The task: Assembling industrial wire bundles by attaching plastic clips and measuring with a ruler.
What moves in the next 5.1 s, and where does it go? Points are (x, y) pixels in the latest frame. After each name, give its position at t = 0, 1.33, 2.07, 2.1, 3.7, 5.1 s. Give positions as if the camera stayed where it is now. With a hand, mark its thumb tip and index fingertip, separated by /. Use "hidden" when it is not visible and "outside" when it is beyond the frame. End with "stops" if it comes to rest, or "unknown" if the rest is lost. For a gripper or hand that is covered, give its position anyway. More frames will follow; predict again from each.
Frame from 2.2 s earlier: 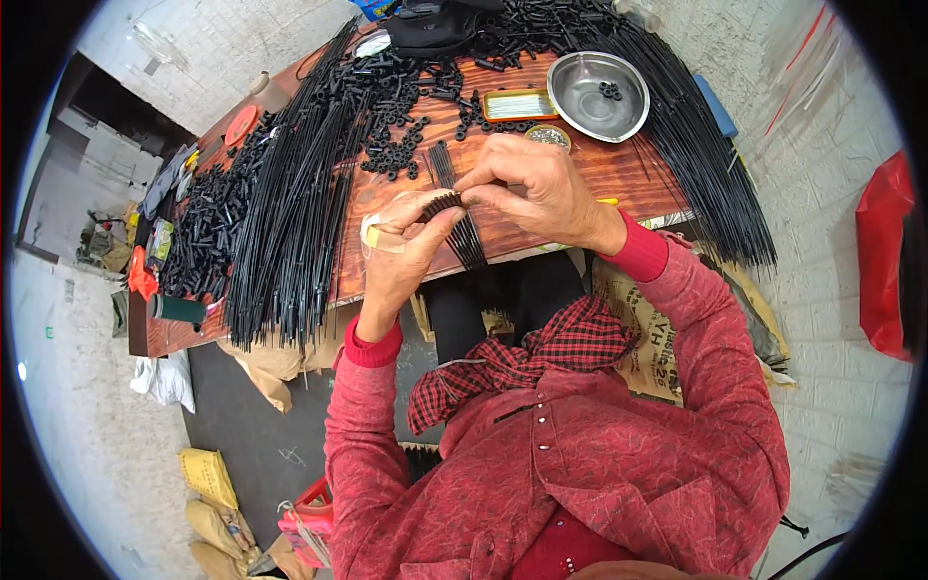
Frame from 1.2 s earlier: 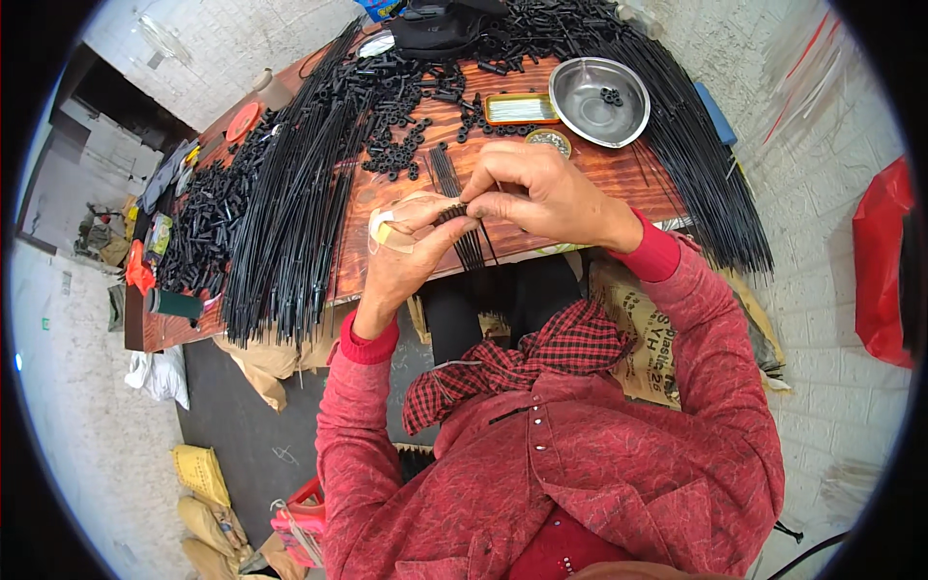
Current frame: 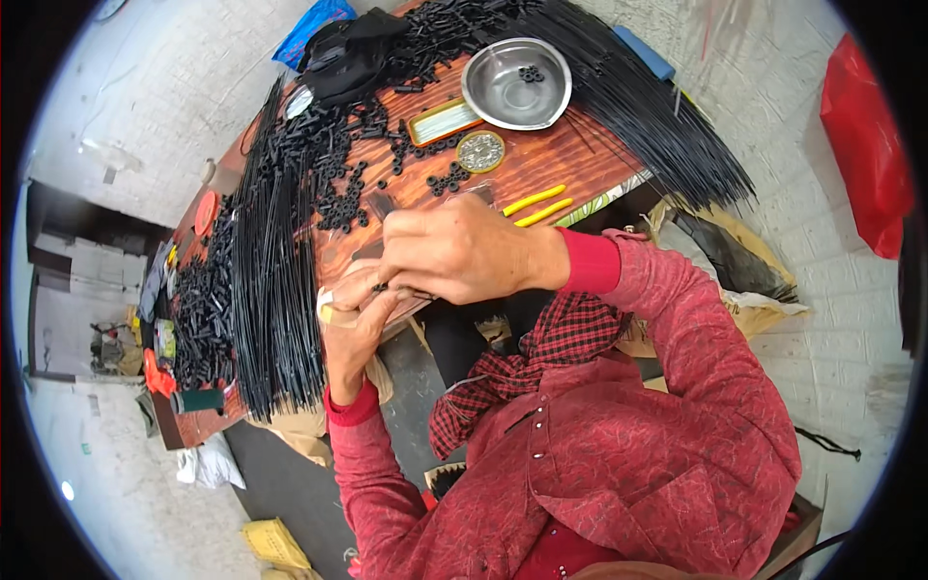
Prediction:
bundle of black hinged ribs: (397, 275) (406, 276) (412, 279) (412, 279) (381, 216) (435, 261)
left hand: (401, 292)/(400, 269) (410, 274)/(407, 260) (410, 273)/(410, 256) (409, 271)/(410, 254) (433, 265)/(408, 223) (466, 288)/(432, 227)
right hand: (402, 279)/(397, 267) (400, 258)/(386, 249) (400, 263)/(390, 249) (398, 264)/(389, 249) (379, 314)/(367, 303) (475, 150)/(471, 140)

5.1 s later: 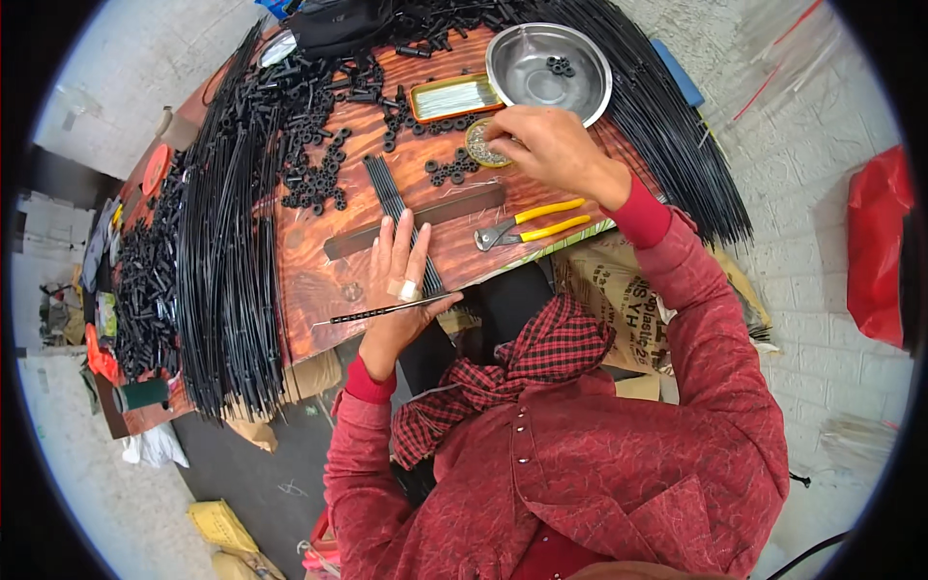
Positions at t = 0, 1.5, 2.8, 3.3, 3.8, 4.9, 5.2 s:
bundle of black hinged ribs: (425, 265) hidden (431, 284) stops
thin silver wire: (389, 307) hidden (467, 405) (487, 404) (495, 399) (500, 393) (501, 391)
right hand: (496, 146)/(493, 133) (415, 147)/(402, 146) (412, 154)/(394, 152) (411, 149)/(397, 150) (406, 155)/(395, 154) (401, 153)/(377, 155) (395, 154)/(369, 155)

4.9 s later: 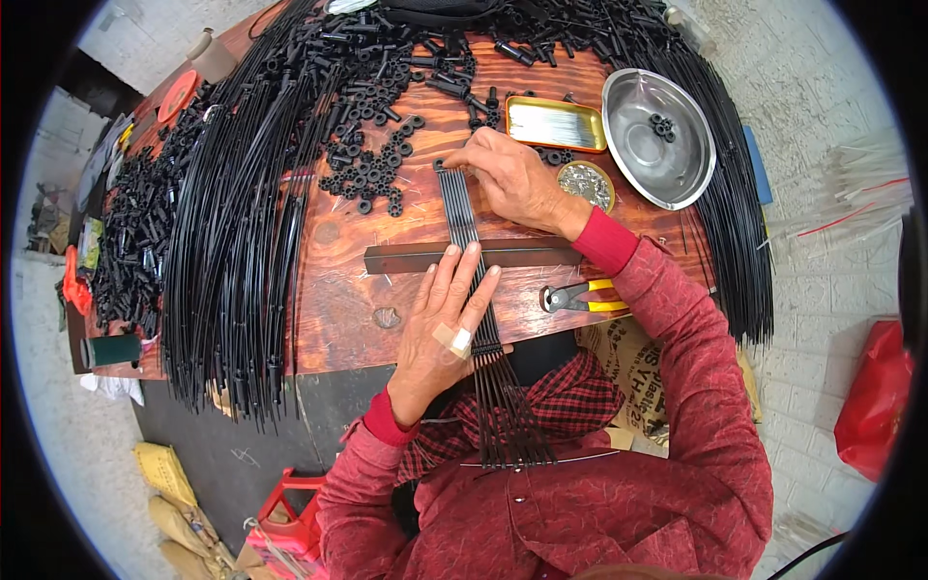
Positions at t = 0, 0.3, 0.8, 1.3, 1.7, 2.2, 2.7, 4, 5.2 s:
bundle of black hinged ribs: (485, 334) (485, 334) (479, 318) (481, 308) (479, 308) (478, 310) (485, 336) (481, 335) (507, 319)
thin silver wire: (532, 461) (534, 460) (528, 376) (491, 330) (473, 323) (469, 324) (516, 329) (487, 321) hidden
right hand: (482, 166)/(454, 160) (474, 166)/(445, 157) (500, 168)/(490, 157) (500, 163)/(492, 153) (512, 169)/(508, 154) (507, 187)/(501, 167) (480, 468)/(442, 393) (489, 412)/(462, 364) (542, 438)/(518, 415)

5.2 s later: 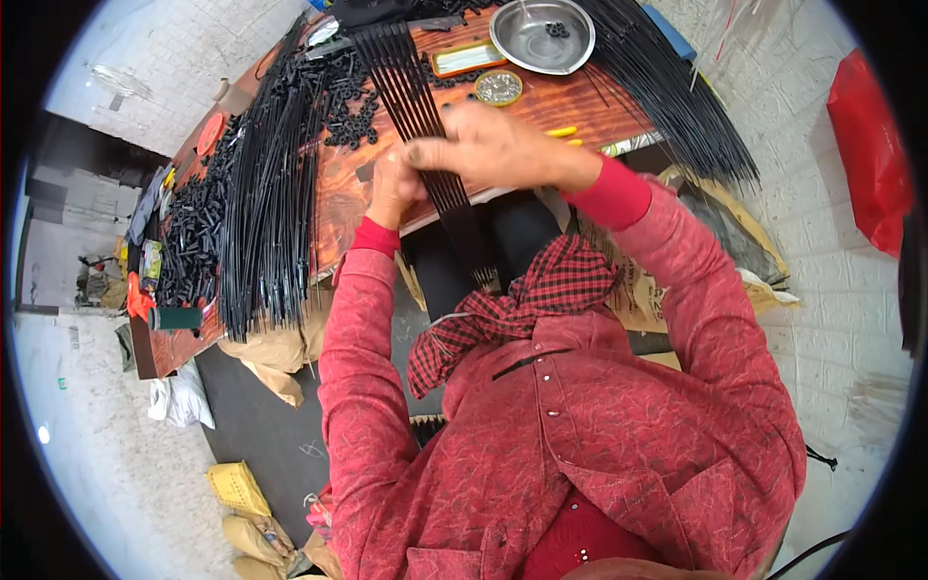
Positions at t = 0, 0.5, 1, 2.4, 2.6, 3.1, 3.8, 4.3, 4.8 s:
bundle of black hinged ribs: (432, 159) (436, 206) (444, 213) (437, 218) (436, 223) (440, 186) (439, 183) (449, 204) (450, 203)
thin silver wire: hidden (397, 206) (433, 206) (418, 229) (411, 247) (428, 279) (421, 275) (426, 275) (427, 290)
left hand: (424, 155)/(422, 136) (426, 179)/(437, 144) (424, 201)/(443, 161) (473, 241)/(473, 210) (476, 245)/(475, 213) (473, 250)/(471, 219) (475, 250)/(481, 224) (480, 254)/(478, 237) (478, 259)/(476, 248)
right hand: (409, 160)/(415, 177) (434, 248)/(420, 237) (443, 246)/(443, 249) (441, 251)/(422, 234) (444, 252)/(423, 233) (446, 263)/(426, 251) (445, 263)/(422, 249) (470, 218)/(453, 204) (465, 64)/(466, 64)

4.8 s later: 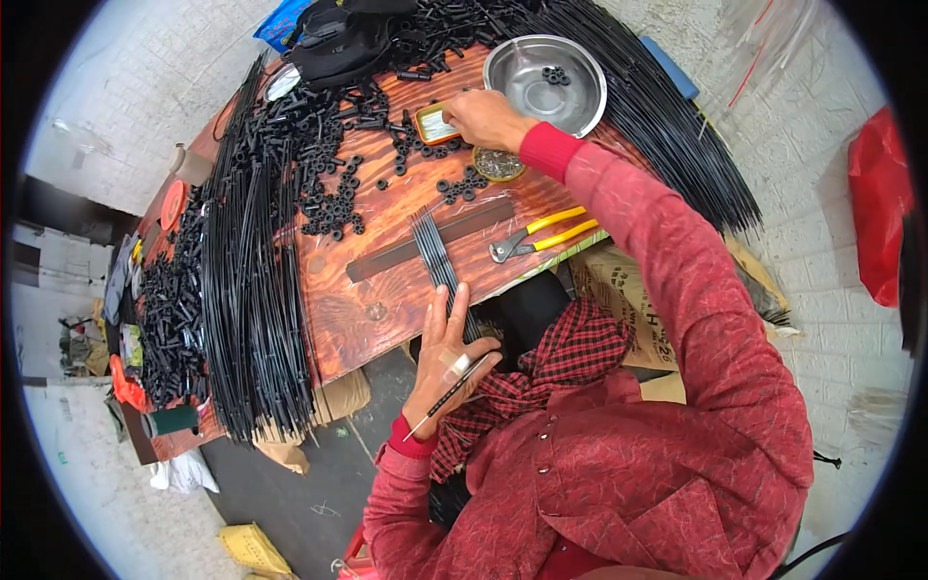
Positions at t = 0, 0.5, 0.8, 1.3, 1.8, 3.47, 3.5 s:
thin silver wire: (445, 397) (473, 399) (476, 401) (474, 400) (475, 407) stops
thin silver wire: hidden hidden (433, 113) (429, 197) (429, 210) stops
right hand: (450, 123)/(450, 121) (437, 119)/(441, 114) (437, 110)/(441, 107) (443, 179)/(432, 179) (449, 196)/(435, 200) (441, 199)/(429, 202) (441, 199)/(429, 202)

